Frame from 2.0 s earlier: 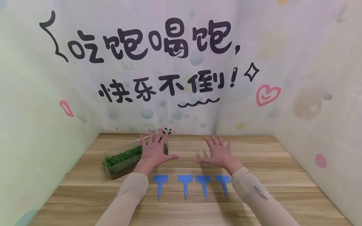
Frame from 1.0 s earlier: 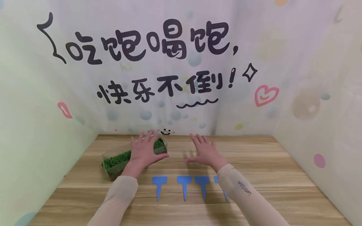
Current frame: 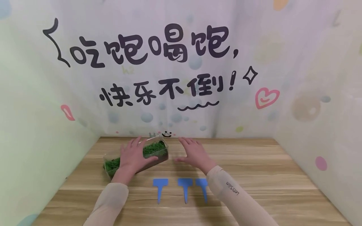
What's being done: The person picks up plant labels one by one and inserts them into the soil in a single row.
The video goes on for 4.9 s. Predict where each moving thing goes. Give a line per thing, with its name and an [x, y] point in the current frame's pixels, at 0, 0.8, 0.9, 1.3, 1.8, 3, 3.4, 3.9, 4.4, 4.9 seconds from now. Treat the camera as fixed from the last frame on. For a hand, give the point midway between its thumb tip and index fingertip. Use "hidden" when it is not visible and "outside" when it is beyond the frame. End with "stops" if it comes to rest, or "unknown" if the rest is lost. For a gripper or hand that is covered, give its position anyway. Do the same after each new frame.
clear rectangular planter with soil and grass: [137, 161] [137, 161] [137, 161] [137, 161] [137, 161] [143, 159] [152, 158] [163, 158] [171, 159] [178, 159]
left hand: [151, 147] [140, 150] [138, 151] [131, 153] [121, 157] [119, 159] [128, 159] [138, 158] [146, 156] [153, 155]
right hand: [176, 148] [171, 150] [171, 150] [170, 149] [171, 147] [174, 149] [183, 147] [193, 149] [200, 152] [208, 154]

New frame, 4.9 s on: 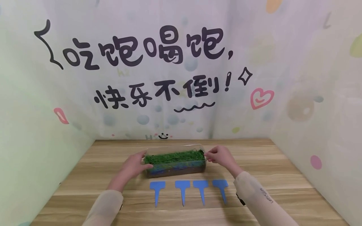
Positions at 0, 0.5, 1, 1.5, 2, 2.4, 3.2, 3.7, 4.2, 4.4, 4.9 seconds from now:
clear rectangular planter with soil and grass: [175, 161] [181, 161] stops
right hand: [205, 155] [211, 156] [214, 156] [215, 156] [212, 152] [208, 151] [196, 155] [191, 156] [187, 157] [186, 158] [181, 163]

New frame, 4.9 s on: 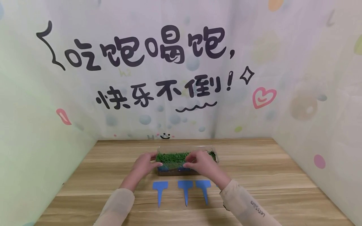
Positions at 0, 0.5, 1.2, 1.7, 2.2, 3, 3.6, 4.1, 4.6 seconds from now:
blue T-shaped plant label: [160, 189] [160, 189] [160, 189] [160, 189] [160, 189] [160, 189] [156, 188] [154, 192] [154, 191]
right hand: [183, 163] [175, 173] [170, 179] [167, 184] [163, 190] [160, 195] [160, 193] [161, 192] [161, 197]

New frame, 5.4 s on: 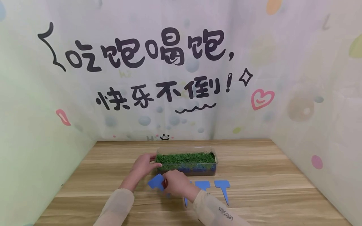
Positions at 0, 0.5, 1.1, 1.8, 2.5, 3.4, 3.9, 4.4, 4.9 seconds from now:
blue T-shaped plant label: [158, 183] [161, 176] [163, 165] [166, 150] [163, 146] [163, 148] [163, 151] [163, 154] [163, 155]
right hand: [162, 190] [165, 184] [166, 172] [165, 156] [163, 151] [162, 151] [163, 153] stops

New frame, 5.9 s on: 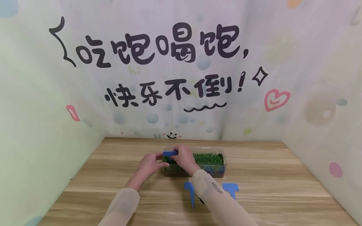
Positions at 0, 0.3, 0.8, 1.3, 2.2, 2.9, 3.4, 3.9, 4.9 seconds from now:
right hand: [170, 157] [171, 157] [171, 157] [172, 156] [178, 157] [182, 157] [185, 157] stops

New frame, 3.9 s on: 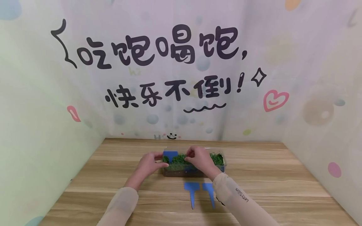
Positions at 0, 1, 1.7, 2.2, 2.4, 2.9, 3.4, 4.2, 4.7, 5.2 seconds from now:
right hand: [185, 158] [186, 158] [187, 159] [188, 159] [189, 159] [190, 160] [191, 160] [191, 160] [192, 162] [192, 164]

